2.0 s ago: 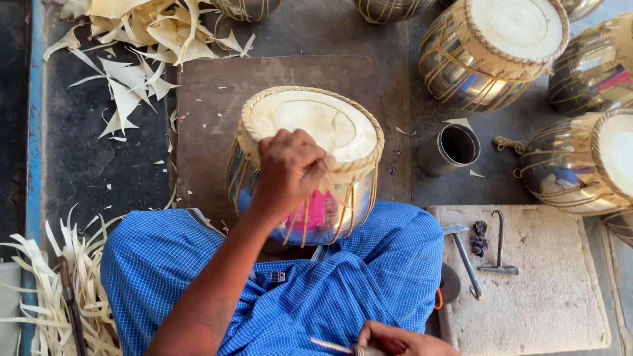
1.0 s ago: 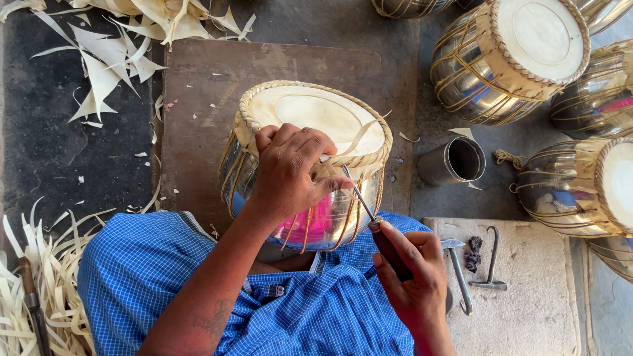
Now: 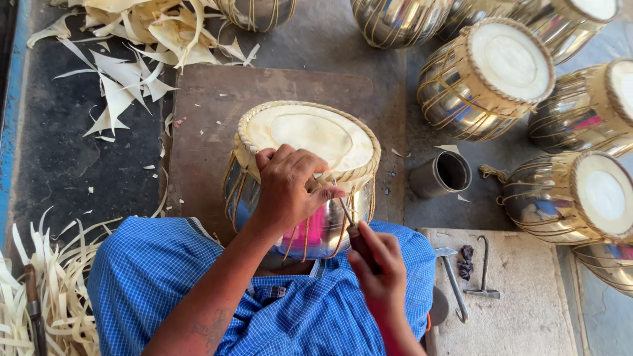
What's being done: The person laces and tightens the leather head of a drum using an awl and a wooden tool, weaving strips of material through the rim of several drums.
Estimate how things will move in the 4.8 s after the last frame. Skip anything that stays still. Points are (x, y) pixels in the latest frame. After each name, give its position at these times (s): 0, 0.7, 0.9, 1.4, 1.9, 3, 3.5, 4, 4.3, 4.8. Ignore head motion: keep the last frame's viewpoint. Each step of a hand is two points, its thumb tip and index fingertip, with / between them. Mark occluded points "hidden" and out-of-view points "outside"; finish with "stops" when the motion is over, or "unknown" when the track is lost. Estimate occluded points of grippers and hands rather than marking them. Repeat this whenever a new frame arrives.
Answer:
metal drum with white leather head and braided rim: (305, 170) (300, 195) (295, 200) (294, 200) (296, 196) (297, 192) (303, 188) (324, 186) (319, 186) (310, 189)
awl with wooden handle: (360, 244) (335, 276) (330, 290) (330, 290) (330, 290) (330, 290) (331, 295) (366, 300) (363, 310) outside
thin rawhide lacing strip: hidden hidden hidden (328, 258) (323, 250) (331, 247) (339, 263) (350, 263) (355, 264) (348, 263)
left hand: (346, 194)/(323, 170) (333, 243)/(324, 230) (326, 246)/(328, 236) (325, 246)/(321, 240) (327, 261)/(320, 250) (331, 246)/(325, 239) (335, 244)/(334, 231) (354, 242)/(352, 236) (340, 250)/(346, 245) (337, 259)/(339, 242)
right hand: (358, 254)/(356, 225) (344, 287)/(340, 252) (357, 294)/(353, 273) (350, 262)/(338, 250) (332, 258)/(329, 234) (341, 240)/(345, 237) (338, 283)/(342, 267) (353, 315)/(353, 283) (349, 317)/(356, 287) (360, 314)/(362, 307)

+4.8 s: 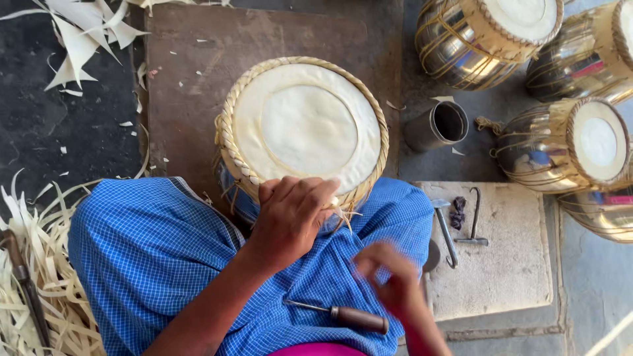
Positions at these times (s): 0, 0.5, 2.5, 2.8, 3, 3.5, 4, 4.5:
awl with wooden handle: (350, 316) (350, 316) hidden hidden (424, 160) (331, 130) (290, 141) (316, 164)
thin rawhide lacing strip: (344, 216) (347, 217) (320, 241) stops
left hand: (332, 213)/(334, 195) (328, 212)/(335, 197) (298, 226)/(300, 206) (295, 212)/(303, 191) (298, 204)/(301, 183) (298, 202)/(301, 179) (289, 195)/(291, 173) (273, 225)/(273, 219)
right hand: (355, 267)/(356, 260) (355, 224)/(371, 233) unknown

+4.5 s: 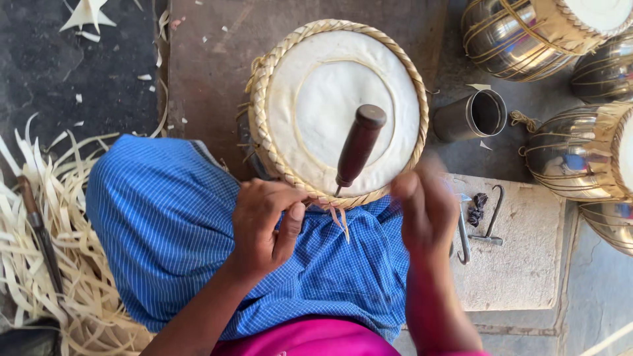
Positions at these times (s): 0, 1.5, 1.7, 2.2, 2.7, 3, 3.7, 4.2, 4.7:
thin rawhide lacing strip: (341, 221) (333, 205) (332, 206) (332, 205) (323, 204) (322, 205) (322, 205) (325, 209) (327, 206)
left hand: (303, 203)/(304, 197) (315, 208)/(309, 201) (314, 207)/(308, 200) (314, 206)/(308, 200) (319, 208)/(310, 200) (313, 207)/(308, 198) (317, 208)/(310, 199) (312, 209)/(311, 204) (312, 211)/(309, 204)
right hand: (401, 166)/(391, 177) (354, 227)/(356, 222) (352, 229)/(353, 224) (347, 230)/(348, 226) (338, 220)/(341, 211) (342, 220)/(344, 212) (335, 219)/(340, 209) (351, 150)/(396, 110) (364, 119)/(366, 81)

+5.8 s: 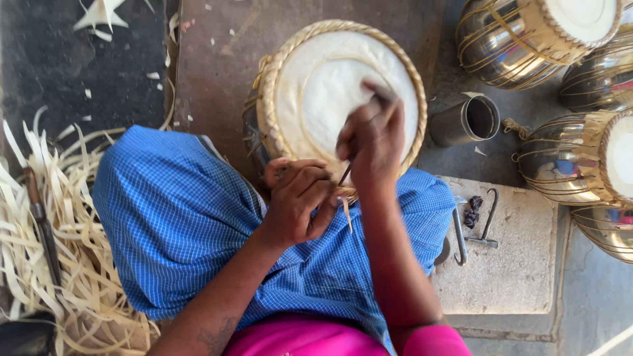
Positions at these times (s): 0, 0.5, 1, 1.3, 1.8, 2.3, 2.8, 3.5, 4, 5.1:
awl with wooden handle: (364, 133) (414, 151) (390, 154) (452, 157) (409, 132) (381, 133) (378, 122) stops
thin rawhide lacing strip: (346, 211) (348, 211) (351, 207) (351, 207) (351, 207) (351, 207) (334, 202) (334, 196) stops
left hand: (337, 195)/(335, 187) (351, 200)/(340, 185) (362, 169)/(343, 167) (362, 167)/(347, 165) (359, 167)/(345, 171) (346, 164)/(333, 165) (336, 200)/(322, 201) (325, 197)/(320, 190) (327, 196)/(322, 189) (331, 196)/(324, 190)
right hand: (385, 90)/(375, 77) (399, 153)/(393, 136) (380, 134)/(378, 120) (457, 136)/(507, 91) (397, 92)/(402, 80) (402, 91)/(384, 117) (331, 227)/(337, 226) (354, 209)/(355, 202) (356, 214)/(355, 208) (347, 205)/(351, 195)

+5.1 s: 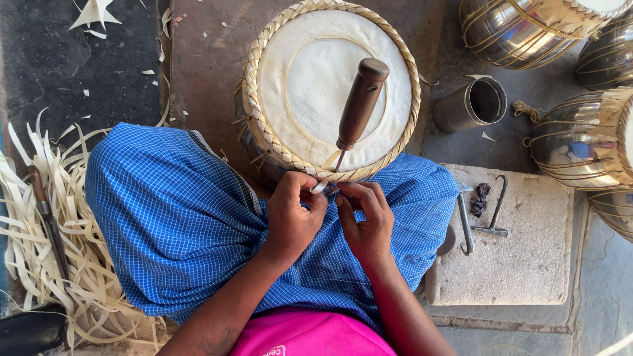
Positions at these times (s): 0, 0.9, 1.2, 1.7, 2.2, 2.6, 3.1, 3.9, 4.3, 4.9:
awl with wooden handle: (358, 109) (358, 109) (360, 98) (387, 120) (377, 121) (423, 131) (451, 138) (427, 134) (437, 230) (382, 245)
thin rawhide lacing strip: (322, 186) (323, 167) hidden hidden hidden hidden (351, 161) stops
left hand: (322, 189)/(313, 182) (325, 188)/(325, 176) (333, 188)/(333, 181) (346, 190)/(347, 169) (352, 165)/(345, 162) (359, 139)/(362, 131) (354, 186)/(331, 171) (353, 190)/(334, 174) (354, 190)/(338, 183) (349, 190)/(341, 183)
right hand: (339, 198)/(343, 187) (365, 172)/(381, 163) (357, 73)/(388, 32) (404, 83)/(400, 51) (379, 97)/(377, 70) (458, 99)/(445, 69) (538, 146)/(506, 107) (487, 147)/(464, 114) (443, 249)/(421, 210) (397, 257)/(382, 226)

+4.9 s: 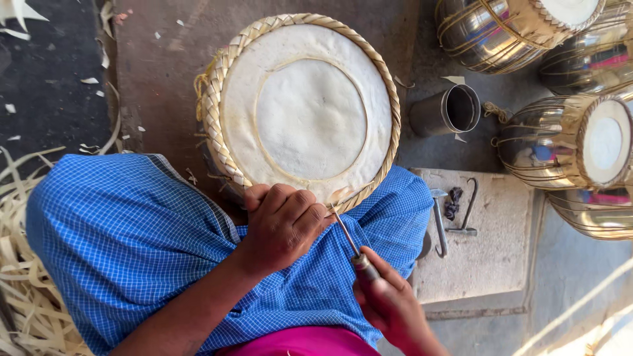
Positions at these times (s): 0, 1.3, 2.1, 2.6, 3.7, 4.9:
awl with wooden handle: (367, 273) (334, 249) (325, 248) (324, 248) (324, 249) (349, 271)
thin rawhide lacing strip: (338, 195) (352, 207) (338, 195) (339, 194) (332, 202) (332, 201)
left hand: (333, 219)/(324, 214) (348, 211)/(342, 199) (324, 185)/(319, 184) (326, 197)/(319, 191) (335, 197)/(321, 181) (337, 203)/(322, 187)
right hand: (382, 282)/(366, 250) (333, 268)/(320, 229) (323, 265)/(314, 225) (321, 263)/(312, 225) (324, 264)/(309, 226) (335, 194)/(342, 189)

